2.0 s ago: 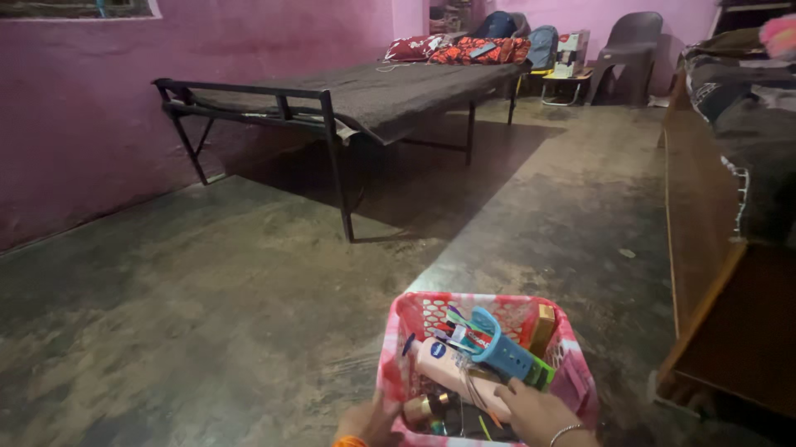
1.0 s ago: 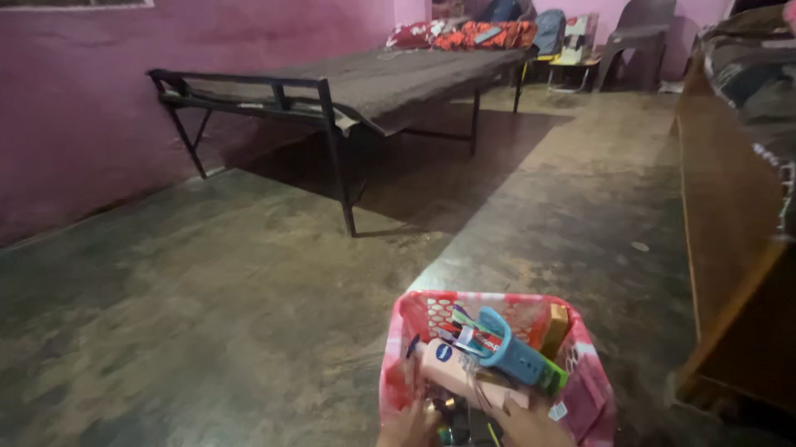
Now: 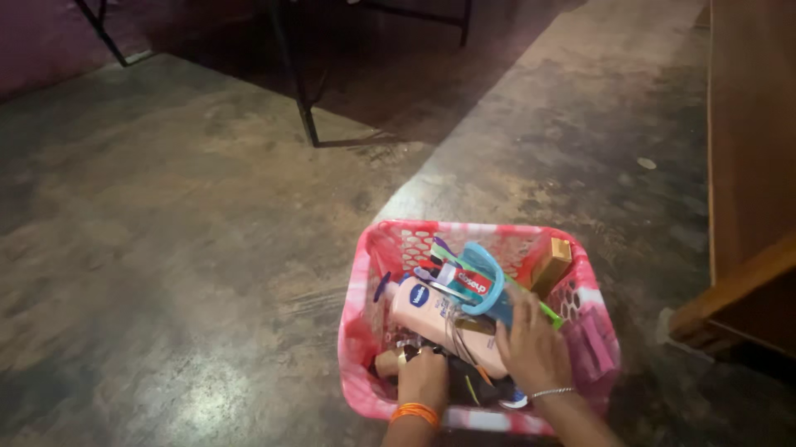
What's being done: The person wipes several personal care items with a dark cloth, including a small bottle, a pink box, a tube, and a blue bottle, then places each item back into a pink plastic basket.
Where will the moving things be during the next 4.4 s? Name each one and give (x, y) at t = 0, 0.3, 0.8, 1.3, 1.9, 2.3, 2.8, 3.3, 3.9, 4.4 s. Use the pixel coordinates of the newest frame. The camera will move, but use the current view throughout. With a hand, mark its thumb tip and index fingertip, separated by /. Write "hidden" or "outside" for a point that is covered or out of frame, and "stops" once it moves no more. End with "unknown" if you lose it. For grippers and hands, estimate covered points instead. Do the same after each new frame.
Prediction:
dark cloth: (465, 382) (457, 380) (405, 282) (399, 352) (385, 335) (401, 353) (371, 302) (339, 296) (392, 335) (341, 434)
small brown dropper bottle: (393, 360) (393, 360) (393, 360) (393, 360) (393, 360) (393, 360) (393, 360) (396, 365) (427, 294) (409, 304)
blue toothbrush holder: (488, 283) (485, 282) (490, 288) (529, 284) (527, 277) (493, 295) (491, 316) stops
left hand: (438, 368)/(440, 367) (424, 360)/(420, 344) (367, 243)/(364, 248) (370, 277)/(361, 282) (393, 311)/(377, 296) (363, 298)/(358, 292) (373, 288)/(368, 280) (325, 291)/(324, 281) (392, 310)/(391, 288) (420, 405)/(421, 313)
right hand: (499, 323)/(511, 287) (508, 312)/(500, 268) (507, 316)/(507, 293) (557, 319)/(556, 304) (546, 301)/(550, 296) (527, 321)/(514, 294) (451, 347)/(454, 336) (423, 354)/(419, 346) (439, 297)/(433, 272) (417, 292)/(402, 263)

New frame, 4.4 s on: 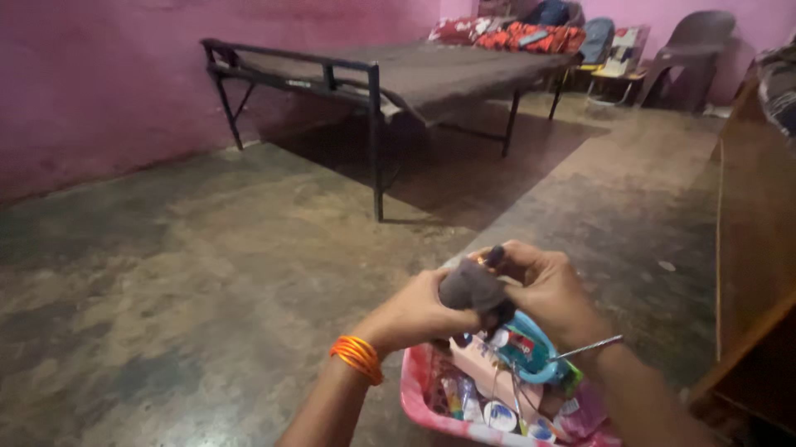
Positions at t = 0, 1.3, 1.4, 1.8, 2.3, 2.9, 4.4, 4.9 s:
dark cloth: (473, 291) (353, 257) (361, 259) (397, 250) (371, 215) (372, 217) (381, 171) (405, 197)
small brown dropper bottle: (489, 268) (374, 228) (384, 225) (414, 233) (419, 270) (412, 258) (442, 239) (440, 210)
left hand: (489, 321)/(486, 292) (352, 231)/(396, 251) (364, 239)/(402, 263) (365, 225)/(412, 234) (375, 176)/(396, 197) (351, 180)/(390, 200) (373, 166)/(427, 167) (417, 208)/(452, 209)
right hand: (484, 281)/(476, 267) (383, 236)/(386, 217) (393, 231)/(395, 215) (425, 220)/(414, 218) (415, 228)/(409, 251) (415, 273)/(418, 235) (472, 194)/(418, 230) (428, 228)/(454, 201)

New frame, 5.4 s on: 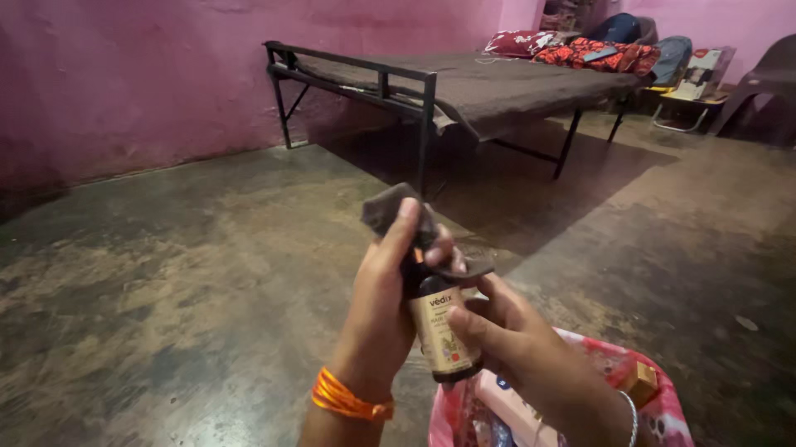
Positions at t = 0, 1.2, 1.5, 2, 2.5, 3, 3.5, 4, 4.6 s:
dark cloth: (398, 217) (469, 244) (469, 280) (521, 268) (472, 257) (458, 272) (407, 258) (359, 278) (384, 323)
small brown dropper bottle: (444, 323) hidden (494, 292) (574, 252) hidden (422, 323) (387, 373) outside outside
left hand: (404, 206)/(428, 232) (462, 227)/(521, 220) (460, 244)/(510, 248) (549, 275)/(520, 234) (489, 242)/(511, 252) (528, 276)/(504, 257) (432, 246)/(448, 264) (380, 266)/(370, 279) (371, 307)/(364, 295)
right hand: (454, 306)/(437, 285) (521, 303)/(527, 240) (512, 287)/(521, 229) (543, 256)/(558, 227) (511, 284)/(537, 209) (503, 293)/(511, 269) (434, 356)/(426, 278) outside outside

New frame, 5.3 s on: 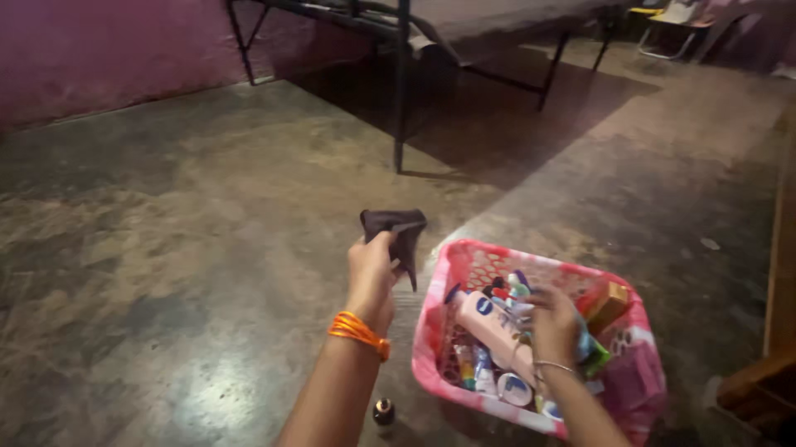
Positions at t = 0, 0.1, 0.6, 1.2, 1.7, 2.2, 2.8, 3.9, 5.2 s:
dark cloth: (396, 236) (412, 239) (475, 237) (570, 267) (572, 201) (582, 224) (591, 222) (466, 201) (554, 177)
pink tube with white cap: (629, 380) (629, 380) (612, 390) (601, 185) (560, 126) (589, 138) (618, 154) (504, 158) (495, 138)
left hand: (390, 234)/(396, 229) (400, 234)/(409, 231) (454, 228)/(459, 230) (551, 310)/(566, 254) (616, 282)/(605, 173) (583, 291)/(617, 236) (557, 295)/(605, 232) (461, 196)/(470, 179) (571, 286)/(590, 186)
right hand: (539, 312)/(534, 292) (608, 322)/(622, 309) (603, 382)/(632, 365) (604, 185)/(616, 195) (670, 143)/(545, 173) (638, 142)/(563, 164) (659, 148)/(586, 160) (532, 181)/(511, 178) (616, 156)/(539, 186)

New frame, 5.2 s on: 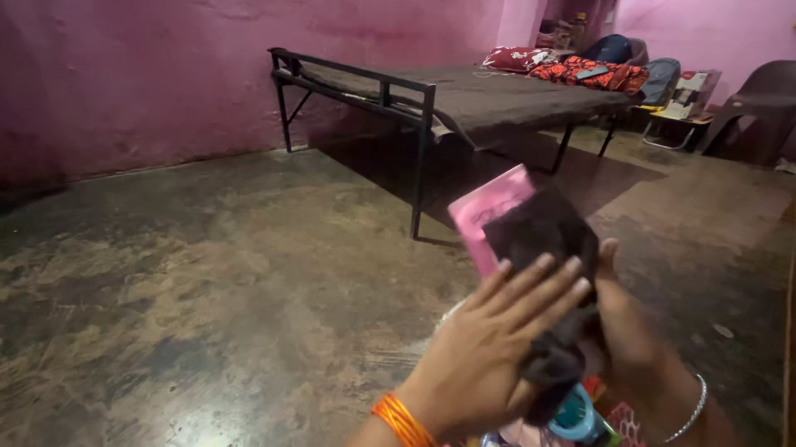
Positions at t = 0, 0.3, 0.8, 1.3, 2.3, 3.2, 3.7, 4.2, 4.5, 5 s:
dark cloth: (550, 267) (469, 208) (505, 273) (414, 254) (499, 249) (410, 265) (496, 273) (549, 300) (469, 281) (473, 284)
pink tube with white cap: (504, 230) (550, 259) (489, 224) (458, 251) (455, 223) (463, 275) (549, 231) (633, 216) (579, 224) (576, 281)
left hand: (565, 360)/(579, 276) (488, 262)/(470, 190) (513, 272)/(518, 266) (413, 221)/(439, 237) (550, 344)/(552, 259) (431, 222)/(429, 219) (534, 266)/(544, 255) (530, 292)/(528, 244) (450, 246)/(425, 209) (459, 237)/(441, 212)
right hand: (607, 249)/(542, 269) (607, 255)/(554, 276) (515, 289)/(503, 277) (480, 287)/(470, 302) (566, 254)/(522, 286) (510, 271)/(481, 305) (586, 256)/(550, 251) (623, 263)/(606, 257) (531, 273)/(531, 261) (518, 303)/(503, 293)

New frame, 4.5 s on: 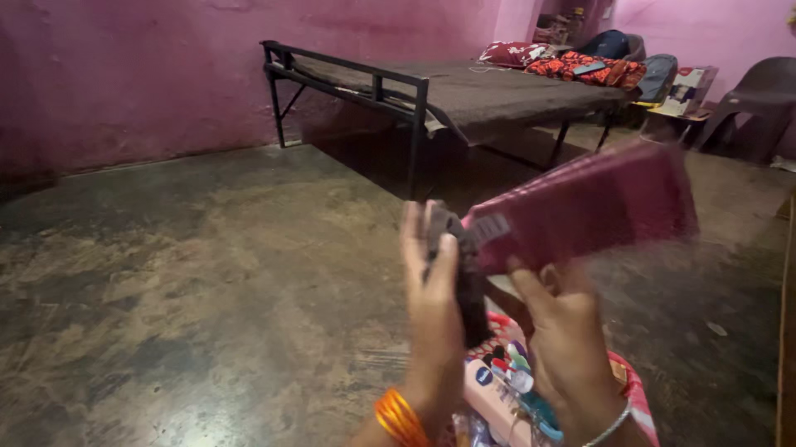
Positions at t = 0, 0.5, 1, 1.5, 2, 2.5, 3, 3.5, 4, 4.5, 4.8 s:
dark cloth: (458, 271) (462, 274) (410, 262) (434, 274) (423, 252) (480, 282) (441, 256) (378, 210) (333, 270) (400, 237) (339, 192)
pink tube with white cap: (575, 211) (572, 271) (531, 282) (543, 230) (544, 267) (569, 217) (430, 185) (440, 300) (416, 277) (465, 225) (440, 243)
left hand: (436, 234)/(413, 195) (447, 225)/(429, 198) (403, 236)/(426, 241) (413, 227)/(410, 210) (397, 237)/(426, 233) (475, 263)/(451, 220) (430, 268)/(405, 210) (353, 201)/(301, 145) (338, 234)/(369, 220) (441, 243)/(454, 245) (370, 194)/(417, 233)
right hand: (524, 263)/(525, 250) (511, 294)/(496, 284) (457, 293)/(460, 283) (477, 275)/(471, 249) (460, 276)/(475, 256) (520, 268)/(510, 264) (460, 276)/(463, 235) (466, 310)/(439, 274) (480, 292)/(455, 284) (479, 274)/(450, 271) (467, 271)/(442, 282)

